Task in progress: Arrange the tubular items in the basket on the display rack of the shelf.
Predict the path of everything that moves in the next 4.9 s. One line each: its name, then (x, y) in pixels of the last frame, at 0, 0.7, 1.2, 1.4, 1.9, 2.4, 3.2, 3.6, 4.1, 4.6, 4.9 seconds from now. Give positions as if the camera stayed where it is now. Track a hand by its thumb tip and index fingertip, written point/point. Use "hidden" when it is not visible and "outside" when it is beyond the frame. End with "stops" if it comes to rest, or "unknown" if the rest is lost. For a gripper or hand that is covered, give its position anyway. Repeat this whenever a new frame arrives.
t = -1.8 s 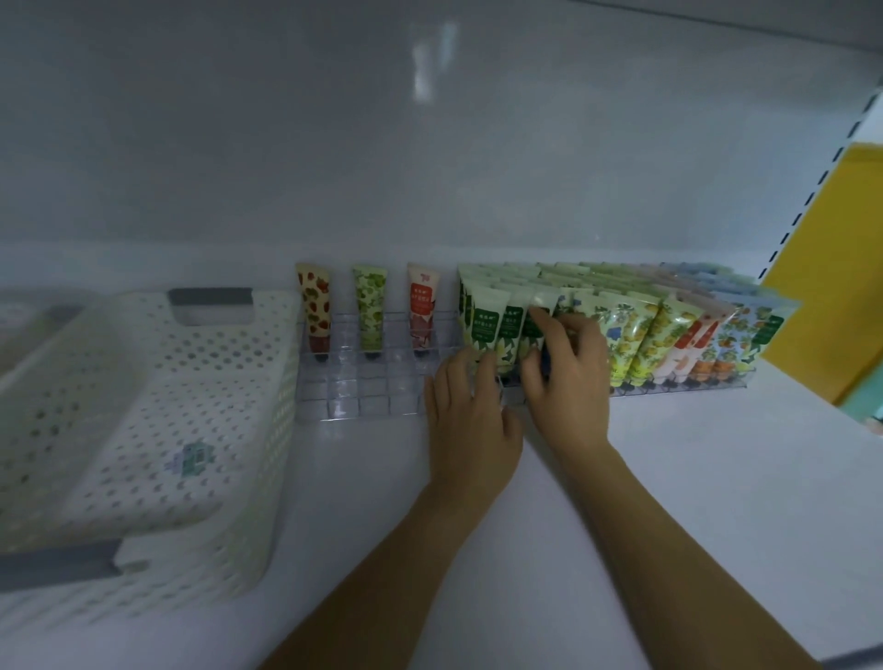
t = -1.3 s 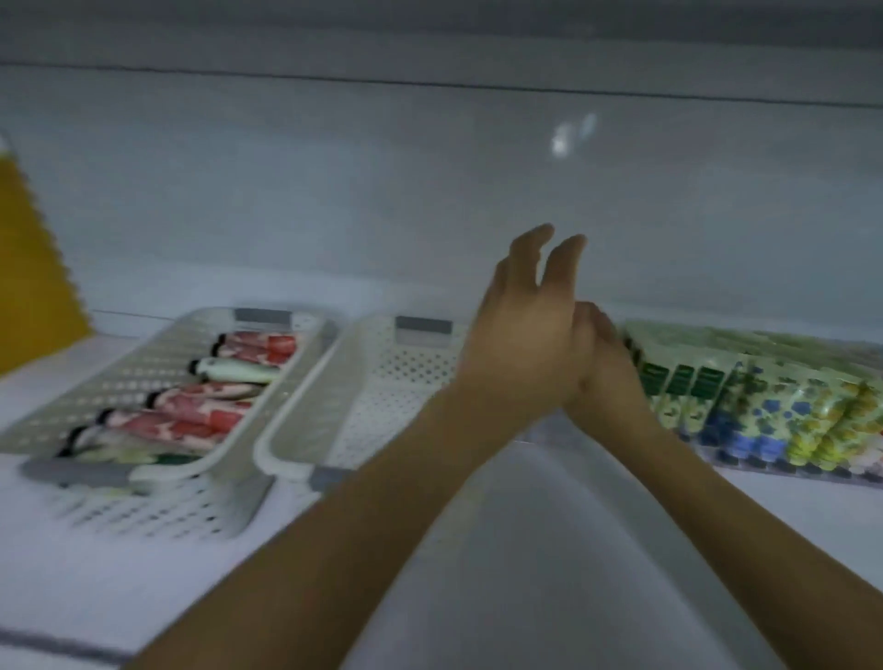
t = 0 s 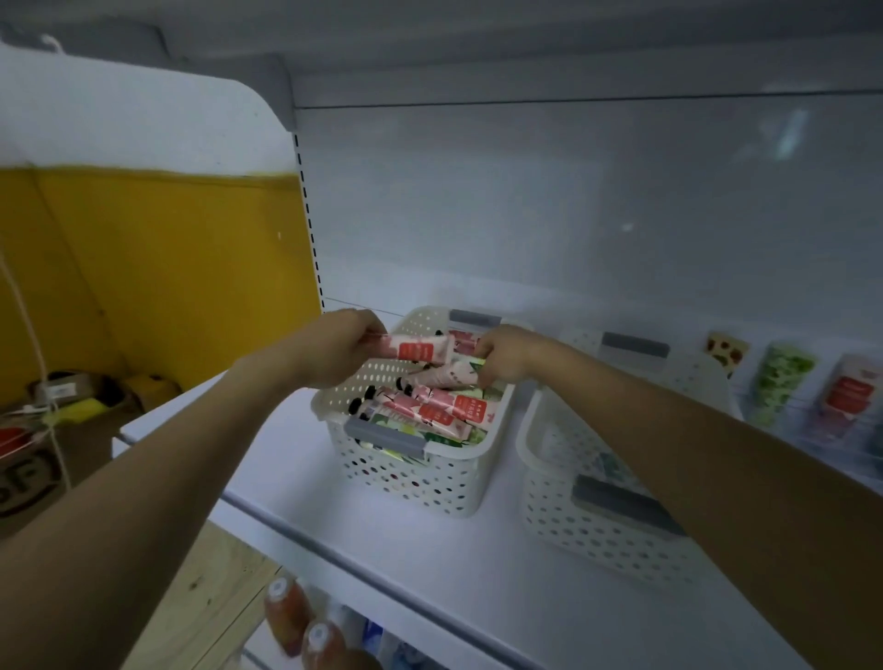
pink hand cream tube: (411, 348) (827, 280) outside outside outside outside outside outside outside outside outside
left hand: (394, 341)/(385, 338) (776, 324)/(804, 315) outside outside outside outside (879, 546)/(862, 499) outside/(861, 505) outside/(857, 514) outside/(861, 494) outside/(867, 507)
right hand: (474, 380)/(475, 367) outside outside outside outside outside outside outside outside outside outside

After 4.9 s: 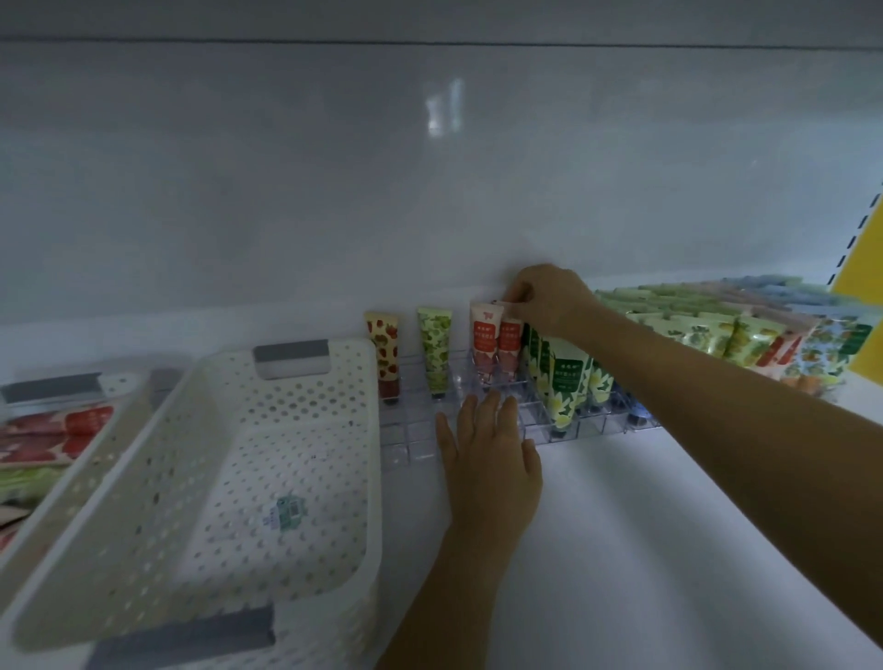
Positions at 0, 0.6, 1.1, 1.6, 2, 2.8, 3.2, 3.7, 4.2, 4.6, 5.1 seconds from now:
pink hand cream tube: hidden outside outside outside outside (65, 299) (380, 277) (439, 303) (463, 330) (461, 329) (520, 315)
pink hand cream tube: (27, 457) (27, 457) (27, 457) (27, 457) (7, 472) (229, 325) (534, 295) (500, 310) (504, 331) (495, 358) (495, 356)
left hand: (532, 465)/(517, 429) (537, 335)/(520, 277) outside outside outside (87, 277)/(52, 228) (380, 257)/(395, 262) (445, 286)/(440, 274) (468, 310)/(465, 298) (468, 313)/(462, 299) (484, 346)/(476, 314)
right hand: (506, 305)/(508, 304) (475, 252)/(462, 246) (72, 429)/(76, 418) (67, 452)/(75, 447) (53, 491)/(96, 456) (268, 308)/(264, 292) (549, 270)/(549, 266) (497, 276)/(497, 271) (508, 300)/(506, 297) (497, 307)/(488, 301) (516, 271)/(517, 269)

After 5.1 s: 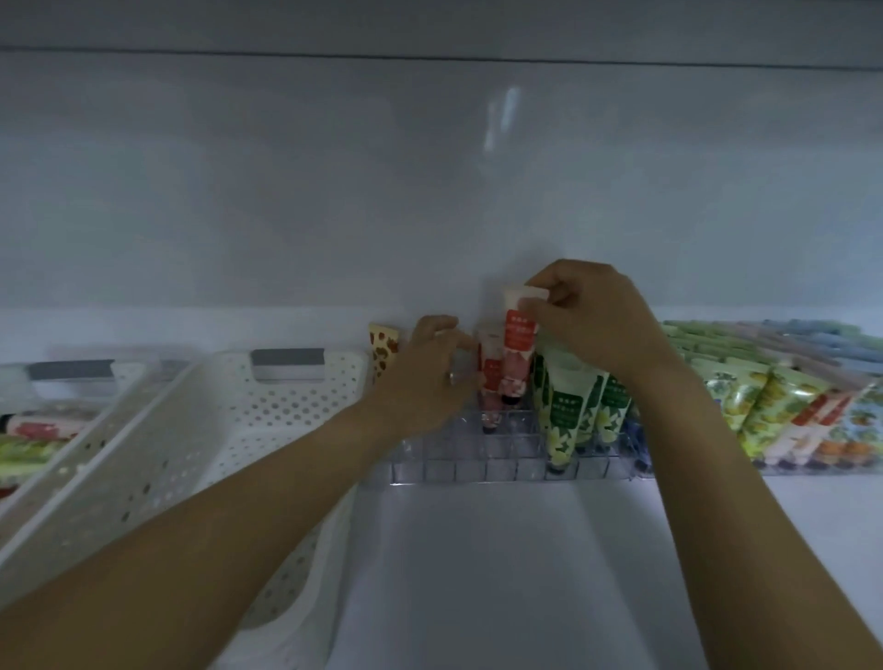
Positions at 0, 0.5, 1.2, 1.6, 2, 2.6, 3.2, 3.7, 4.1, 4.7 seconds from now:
pink hand cream tube: (519, 344) (527, 362) (523, 385) (517, 395) stops
pink hand cream tube: outside outside outside outside outside outside outside outside (278, 310) (399, 300)
lime green patterned tube: outside outside outside outside outside outside (65, 369) (130, 260) (497, 365) (521, 304)
left hand: (482, 371)/(481, 336) (493, 405)/(503, 344) (488, 397)/(501, 348) (392, 307)/(411, 260) outside/(21, 373) outside outside outside (314, 319)/(317, 336) (409, 298)/(414, 309)
right hand: (521, 297)/(521, 295) (538, 318)/(536, 321) (535, 315)/(525, 314) (459, 292)/(452, 278) (97, 408)/(95, 377) (66, 479)/(97, 441) (56, 452)/(96, 437) (190, 241)/(179, 265) (506, 283)/(479, 313) (528, 230)/(495, 234)

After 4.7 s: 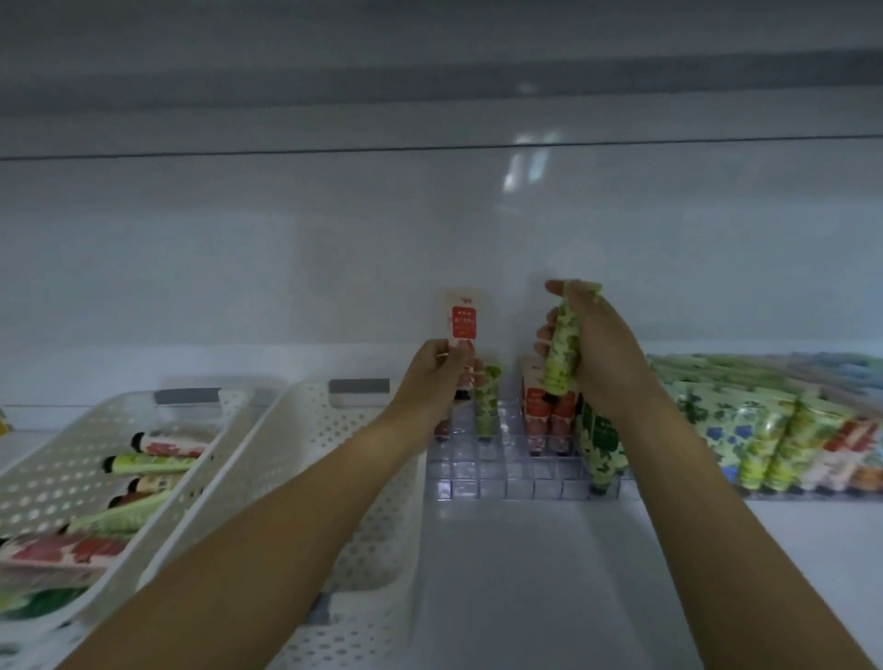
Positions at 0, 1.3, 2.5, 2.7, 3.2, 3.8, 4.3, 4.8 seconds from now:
pink hand cream tube: (464, 340) (469, 345) (542, 405) (542, 406) (546, 404) (546, 406) (549, 405) (542, 426)
lime green patterned tube: (564, 343) (508, 395) stops
left hand: (466, 337)/(470, 346) (468, 344)/(479, 350) (482, 369)/(491, 357) (481, 370)/(491, 360) (461, 383)/(488, 368) (463, 383)/(489, 366) (473, 381)/(494, 379) (478, 370)/(495, 360)
right hand: (568, 281)/(540, 284) (523, 354)/(508, 346) (548, 365)/(542, 358) (550, 368)/(547, 362) (550, 368)/(555, 361) (550, 370)/(552, 365) (551, 372)/(553, 366) (546, 384)/(543, 384)

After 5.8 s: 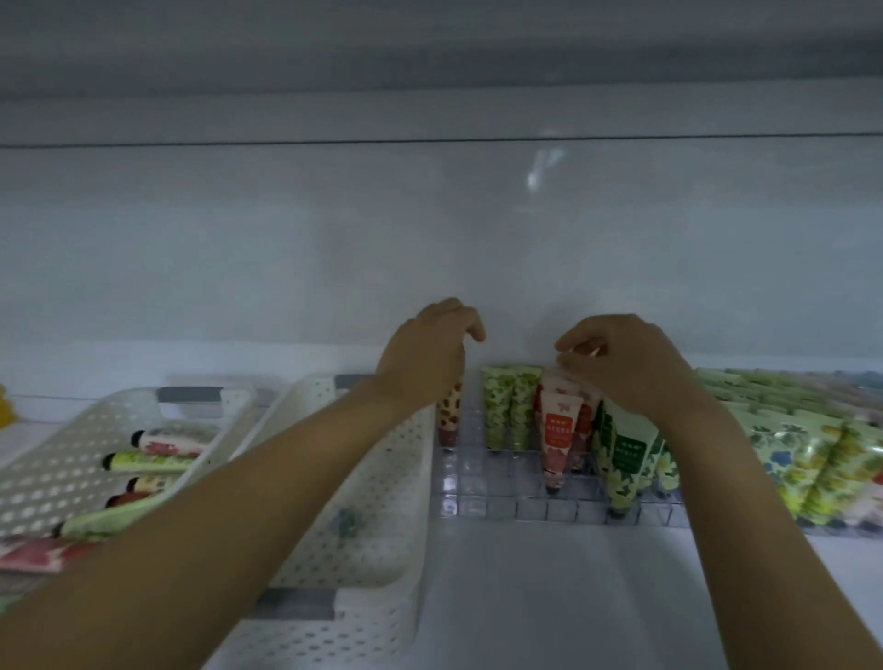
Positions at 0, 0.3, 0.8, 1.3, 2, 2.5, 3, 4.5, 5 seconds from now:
pink hand cream tube: (44, 555) (44, 555) (44, 555) (72, 554) (185, 362) (462, 371) (456, 362) (600, 416) (589, 417)
lime green patterned tube: (110, 521) (110, 521) (110, 521) (140, 497) (417, 328) (620, 391) (513, 389) (498, 424) (498, 424)
left hand: (443, 336)/(473, 333) (288, 333)/(316, 332) (48, 534)/(79, 511) (33, 553)/(77, 533) (252, 363)/(247, 379) (473, 355)/(482, 366) (460, 353)/(463, 349) (501, 413)/(506, 375) (503, 417)/(506, 378)
right hand: (557, 348)/(550, 340) (368, 365)/(355, 361) (99, 486)/(105, 472) (153, 489)/(174, 474) (415, 264)/(391, 278) (621, 322)/(594, 330) (528, 345)/(538, 354) (606, 362)/(602, 359) (596, 365)/(593, 362)

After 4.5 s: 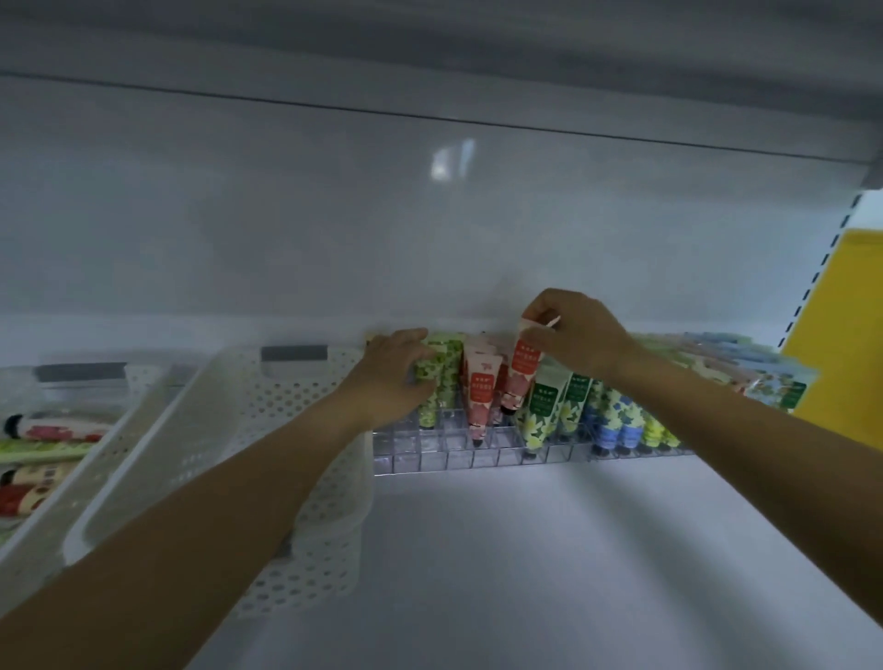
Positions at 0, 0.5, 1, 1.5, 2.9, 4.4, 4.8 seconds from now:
pink hand cream tube: (521, 366) (511, 370) (509, 373) (504, 400) (496, 400) stops
lime green patterned tube: outside outside outside outside outside (162, 311) (407, 303)
pink hand cream tube: (58, 430) (58, 430) (58, 430) (58, 430) (58, 430) (354, 275) (524, 337)
left hand: (435, 374)/(438, 341) (436, 378)/(438, 344) (435, 380)/(436, 352) (437, 379)/(437, 355) (17, 350)/(47, 335) (215, 333)/(221, 318) (419, 299)/(420, 309)
right hand: (525, 324)/(521, 320) (516, 328)/(513, 326) (504, 336)/(506, 336) (504, 353)/(495, 340) (119, 363)/(114, 352) (371, 284)/(377, 256) (522, 323)/(539, 299)

